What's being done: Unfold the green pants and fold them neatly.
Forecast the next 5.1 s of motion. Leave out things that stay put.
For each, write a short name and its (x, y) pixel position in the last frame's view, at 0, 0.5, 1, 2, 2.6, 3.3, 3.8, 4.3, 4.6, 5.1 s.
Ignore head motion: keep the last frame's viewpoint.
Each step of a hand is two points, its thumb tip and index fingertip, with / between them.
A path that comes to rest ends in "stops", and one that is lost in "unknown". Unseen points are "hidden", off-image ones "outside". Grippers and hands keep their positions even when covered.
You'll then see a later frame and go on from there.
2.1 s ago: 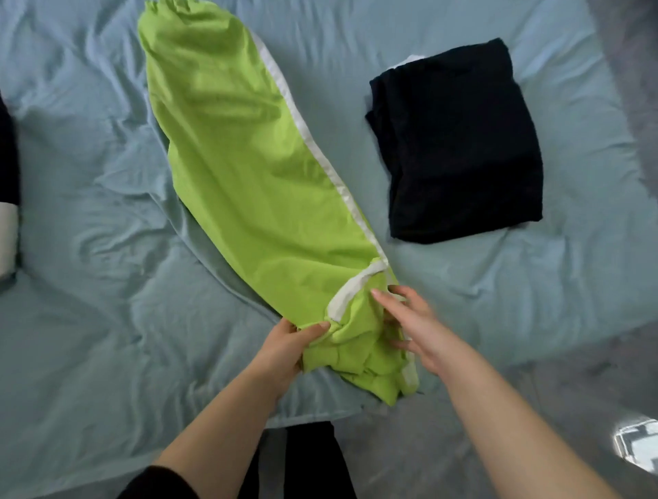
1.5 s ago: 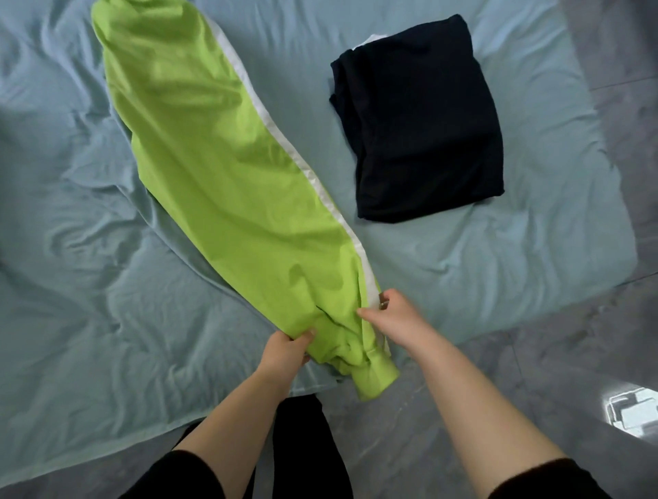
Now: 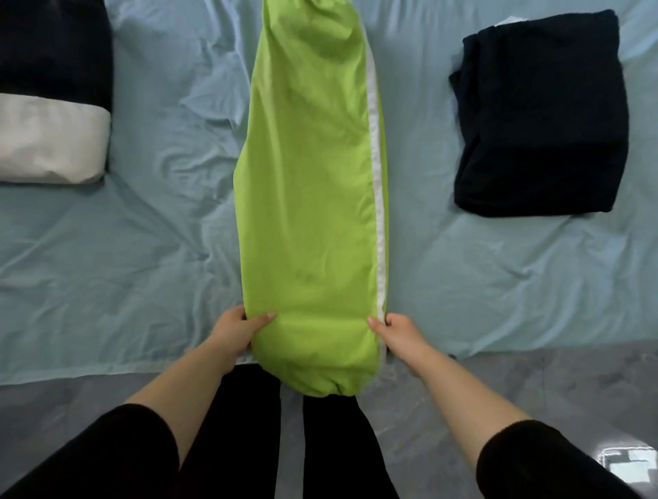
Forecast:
lime green pants with white stripe: (311, 190) (312, 211) (311, 227) (304, 249) (302, 229) (306, 183) (311, 205) (309, 219) (308, 228) (311, 235)
left hand: (274, 313)/(269, 312) (260, 221)/(254, 224) (259, 160)/(258, 169) (279, 232)/(279, 187) (268, 89)/(261, 85) (255, 96)/(257, 89) (283, 168)/(280, 166) (306, 193)/(296, 148) (312, 234)/(291, 190) (268, 207)/(263, 201)
right hand: (367, 321)/(373, 337) (372, 224)/(379, 236) (364, 154)/(370, 170) (342, 208)/(347, 175) (343, 92)/(346, 88) (357, 110)/(361, 92) (359, 169)/(360, 172) (329, 197)/(339, 158) (331, 227)/(346, 191) (360, 202)/(361, 201)

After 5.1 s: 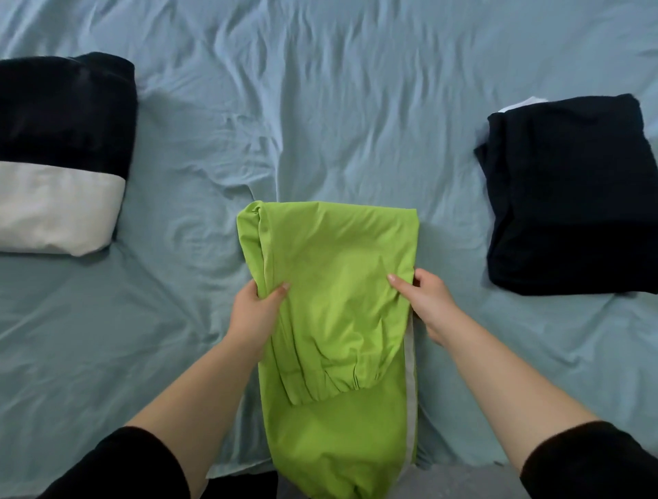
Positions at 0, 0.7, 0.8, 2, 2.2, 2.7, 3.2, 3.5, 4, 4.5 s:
lime green pants with white stripe: (334, 314) (333, 217) (332, 214) (332, 219) (333, 219) (334, 184) (335, 171) (333, 173) stops
left hand: (288, 283)/(282, 276) (344, 236)/(325, 192) (342, 234)/(321, 185) (287, 309)/(326, 269) (290, 302)/(332, 277) (304, 233)/(319, 219) (293, 156)/(285, 179) (291, 199)/(273, 198) (317, 153)/(311, 106) (337, 203)/(324, 155)
right hand: (387, 277)/(388, 276) (341, 224)/(351, 195) (347, 214)/(364, 183) (399, 288)/(359, 263) (401, 292)/(359, 272) (396, 233)/(385, 236) (393, 180)/(404, 181) (397, 194)/(414, 215) (370, 131)/(356, 123) (339, 190)/(341, 159)

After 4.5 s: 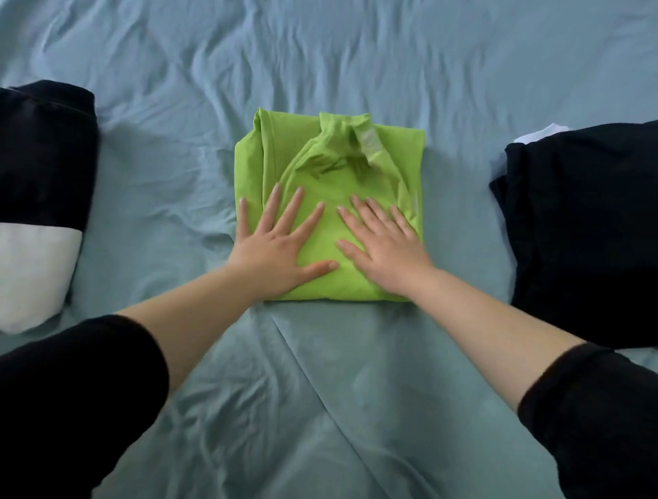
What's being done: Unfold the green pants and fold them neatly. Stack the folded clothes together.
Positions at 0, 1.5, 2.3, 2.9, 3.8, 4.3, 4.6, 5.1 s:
lime green pants with white stripe: (329, 211) (151, 219) (68, 222) (69, 192) (69, 192) hidden hidden hidden
folded black clothes with white layer underneath: (588, 231) (588, 231) (588, 231) (588, 231) (588, 231) (568, 242) (537, 242) (539, 239)
left hand: (335, 257)/(319, 197) outside outside outside (560, 337)/(555, 336) (613, 286)/(534, 263) (621, 237)/(557, 251) (646, 214)/(594, 225)
right hand: (337, 239)/(339, 200) (116, 202)/(151, 196) outside/(1, 163) outside/(15, 266) outside outside outside outside/(624, 229)

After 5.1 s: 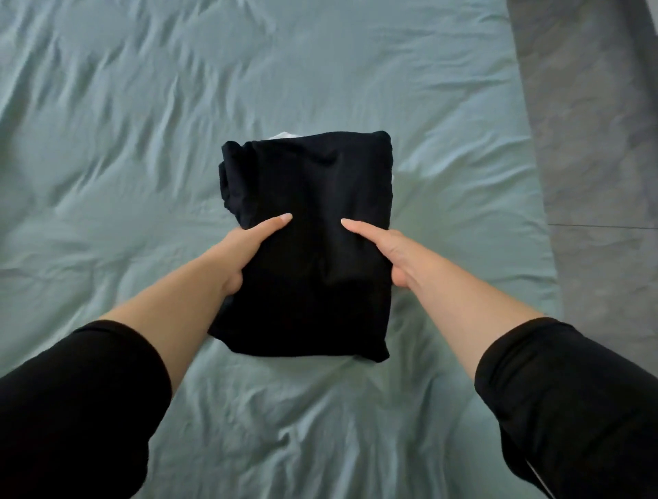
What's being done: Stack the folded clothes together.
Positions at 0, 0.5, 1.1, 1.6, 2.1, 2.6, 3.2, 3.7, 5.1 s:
folded black clothes with white layer underneath: (308, 245) (340, 343) outside outside outside outside outside outside outside
left hand: (296, 216)/(288, 228) (303, 336)/(303, 316) unknown
right hand: (336, 225)/(337, 234) (419, 388)/(396, 370) unknown

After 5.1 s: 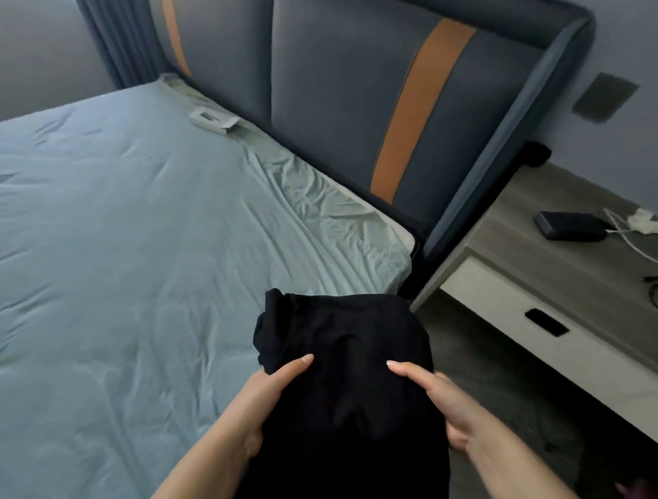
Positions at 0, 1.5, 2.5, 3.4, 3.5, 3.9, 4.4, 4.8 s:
folded black clothes with white layer underneath: (347, 396) (299, 300) (305, 302) (296, 308) (296, 308) (296, 308) hidden hidden
left hand: (316, 359)/(316, 366) (280, 308)/(277, 323) (304, 301)/(279, 295) (266, 410)/(263, 409) (278, 446)/(277, 439) outside outside unknown
right hand: (388, 371)/(380, 374) (317, 277)/(317, 282) (310, 293)/(304, 278) (318, 330)/(321, 335) (318, 345)/(323, 351) outside outside outside

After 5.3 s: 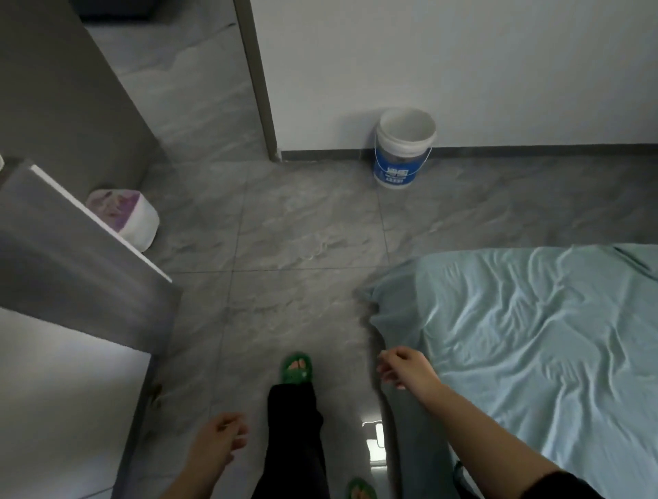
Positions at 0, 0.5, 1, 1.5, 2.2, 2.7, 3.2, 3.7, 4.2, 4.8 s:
left hand: (240, 421)/(246, 422) (271, 232)/(274, 236) (332, 145)/(334, 146) (403, 101)/(404, 103) (537, 101)/(538, 104) (611, 105)/(609, 109) outside outside outside outside
right hand: (382, 356)/(382, 365) (395, 270)/(392, 275) (422, 181)/(419, 182) (474, 147)/(467, 148) (575, 166)/(568, 163) outside outside outside outside outside

